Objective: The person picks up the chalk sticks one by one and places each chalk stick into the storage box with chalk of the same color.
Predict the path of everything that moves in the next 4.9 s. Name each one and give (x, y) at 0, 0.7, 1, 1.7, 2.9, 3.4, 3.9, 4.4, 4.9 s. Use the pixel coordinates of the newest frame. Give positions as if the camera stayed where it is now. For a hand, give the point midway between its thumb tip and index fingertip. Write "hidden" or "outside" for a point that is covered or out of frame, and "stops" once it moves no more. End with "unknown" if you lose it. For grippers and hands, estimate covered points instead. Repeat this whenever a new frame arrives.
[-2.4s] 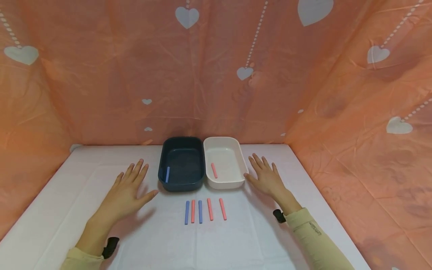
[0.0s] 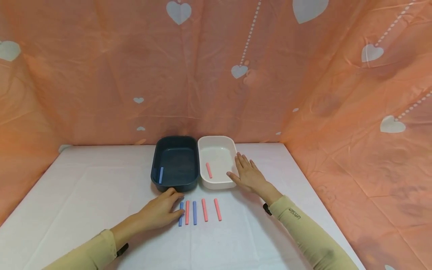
blue chalk stick: (181, 214) (181, 214) (181, 214) (181, 214) (183, 205) (182, 180) (183, 166) (184, 166) (186, 170)
left hand: (181, 205) (182, 210) (182, 211) (183, 209) (183, 198) (180, 174) (181, 160) (183, 161) (185, 167)

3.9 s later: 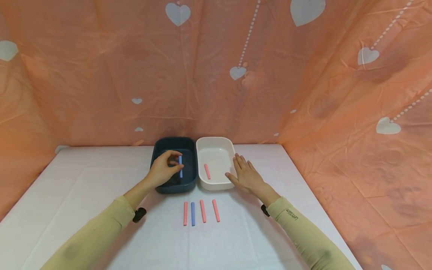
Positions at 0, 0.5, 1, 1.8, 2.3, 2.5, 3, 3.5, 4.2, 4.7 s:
left hand: (179, 161) (181, 162) (183, 168) (185, 169) (184, 164) (183, 161) (181, 161) (181, 175) (184, 203) (186, 210)

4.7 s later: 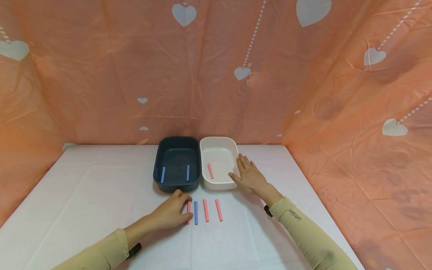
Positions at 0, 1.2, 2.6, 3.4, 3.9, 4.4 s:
pink chalk stick: (188, 212) (189, 212) (203, 185) (217, 162) (224, 165) (227, 169)
left hand: (189, 208) (191, 208) (203, 176) (214, 155) (221, 157) (227, 160)

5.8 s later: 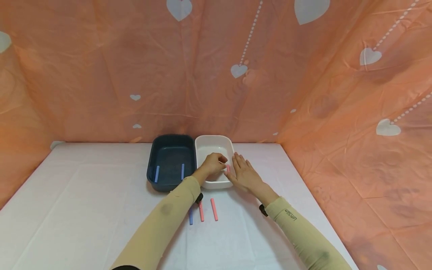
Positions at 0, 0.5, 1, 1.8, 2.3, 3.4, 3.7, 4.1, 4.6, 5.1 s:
left hand: (223, 164) (224, 160) (223, 158) (208, 176) (195, 192) (192, 211) (193, 211) (195, 211) (196, 209) (196, 205)

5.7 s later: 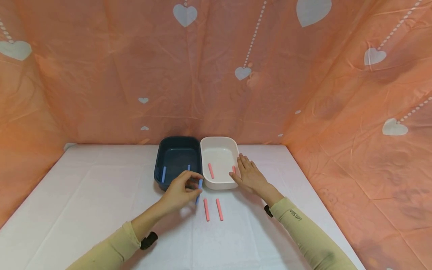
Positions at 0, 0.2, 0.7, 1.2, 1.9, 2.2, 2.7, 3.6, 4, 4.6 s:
blue chalk stick: (199, 192) (197, 184) (188, 167) (183, 166) (183, 171) stops
left hand: (199, 186) (196, 177) (187, 160) (183, 159) (182, 165) (182, 168) (182, 169) (184, 162) (187, 161) (195, 167)

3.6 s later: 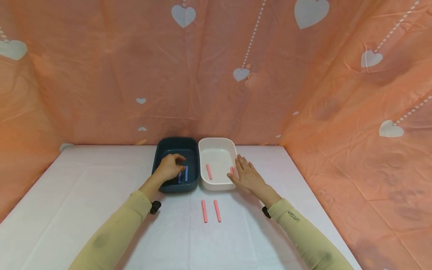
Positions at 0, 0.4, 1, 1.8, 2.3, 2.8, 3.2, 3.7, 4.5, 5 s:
left hand: (182, 163) (185, 162) (193, 168) (204, 195) (205, 202) (204, 207) (204, 210) (205, 209) (210, 204) (211, 199)

